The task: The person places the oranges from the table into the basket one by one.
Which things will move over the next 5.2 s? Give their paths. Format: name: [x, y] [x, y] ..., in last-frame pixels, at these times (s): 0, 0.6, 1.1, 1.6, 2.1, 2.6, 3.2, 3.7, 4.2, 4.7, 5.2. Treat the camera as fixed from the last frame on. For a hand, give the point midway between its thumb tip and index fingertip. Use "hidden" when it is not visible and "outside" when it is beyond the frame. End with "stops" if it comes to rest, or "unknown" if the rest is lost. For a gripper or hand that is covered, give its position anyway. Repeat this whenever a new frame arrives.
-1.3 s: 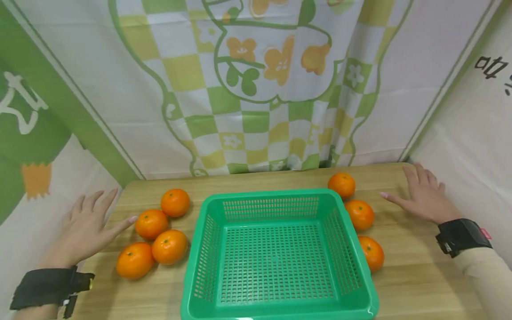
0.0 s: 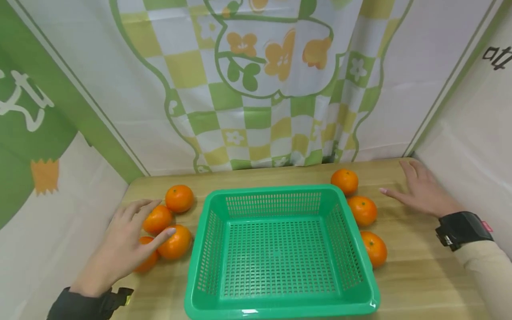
left hand: [163, 215] [179, 228] [189, 234] [196, 235] [204, 232] [205, 236] [204, 238] stops
right hand: [382, 174] [375, 170] [366, 169] [359, 168] [350, 169] [344, 172] [338, 173] [333, 175] [330, 178] [323, 180] [325, 185]

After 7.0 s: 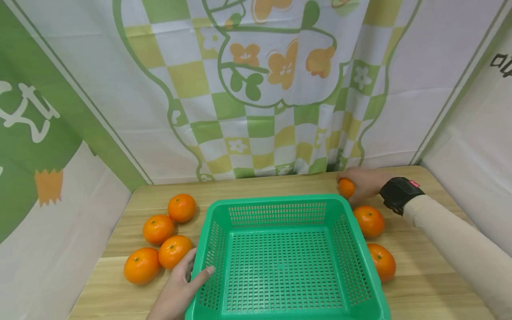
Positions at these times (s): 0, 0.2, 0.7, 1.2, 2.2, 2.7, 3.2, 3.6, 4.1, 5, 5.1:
orange: [349, 188] [352, 182] [356, 170] [356, 167] [343, 170] [334, 177] [323, 186] [311, 198] [298, 209] [281, 224] [279, 226]
right hand: [333, 194] [334, 189] [338, 176] [337, 173] [320, 176] [311, 181] [300, 192] [288, 203] [276, 217] [261, 232] [260, 234]

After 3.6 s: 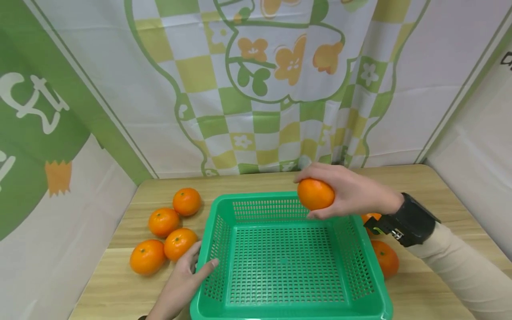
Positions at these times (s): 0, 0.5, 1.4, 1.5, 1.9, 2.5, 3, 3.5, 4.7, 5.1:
orange: [316, 194] [303, 204] [286, 219] [284, 221] [277, 228] [264, 249] [257, 253] [247, 260] [246, 277] [246, 279]
right hand: [293, 199] [281, 212] [266, 227] [264, 229] [259, 237] [249, 258] [242, 261] [233, 270] [235, 287] [236, 290]

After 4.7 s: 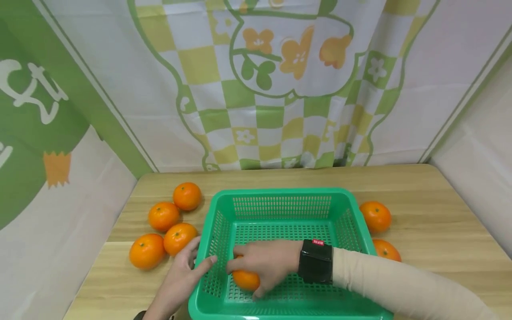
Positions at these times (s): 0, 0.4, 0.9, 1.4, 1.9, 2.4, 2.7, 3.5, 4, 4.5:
right hand: [235, 284] [236, 287] [233, 287] [232, 285] [230, 284] [227, 277] [227, 269] [228, 247] [235, 236] [247, 222]

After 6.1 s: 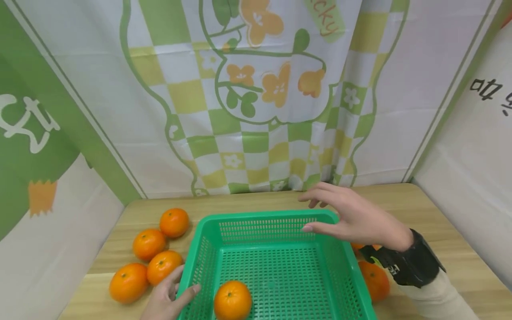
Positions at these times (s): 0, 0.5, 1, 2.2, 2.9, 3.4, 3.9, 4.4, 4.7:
orange: [360, 241] [360, 241] [360, 241] [360, 241] [360, 241] [356, 233] stops
right hand: [294, 214] [314, 211] [333, 214] [344, 218] [340, 230] [336, 236] stops

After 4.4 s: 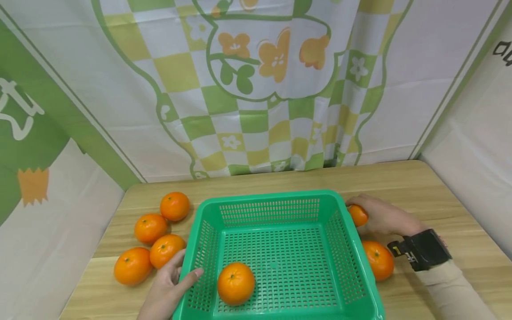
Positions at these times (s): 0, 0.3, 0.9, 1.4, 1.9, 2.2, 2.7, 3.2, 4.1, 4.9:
orange: [359, 216] [359, 216] [360, 216] [363, 217] [365, 214] [367, 211] [368, 208] [369, 204] [363, 199] [346, 199]
right hand: [337, 221] [338, 221] [339, 221] [345, 226] [350, 222] [351, 218] [349, 214] [348, 209] [341, 203] [324, 203]

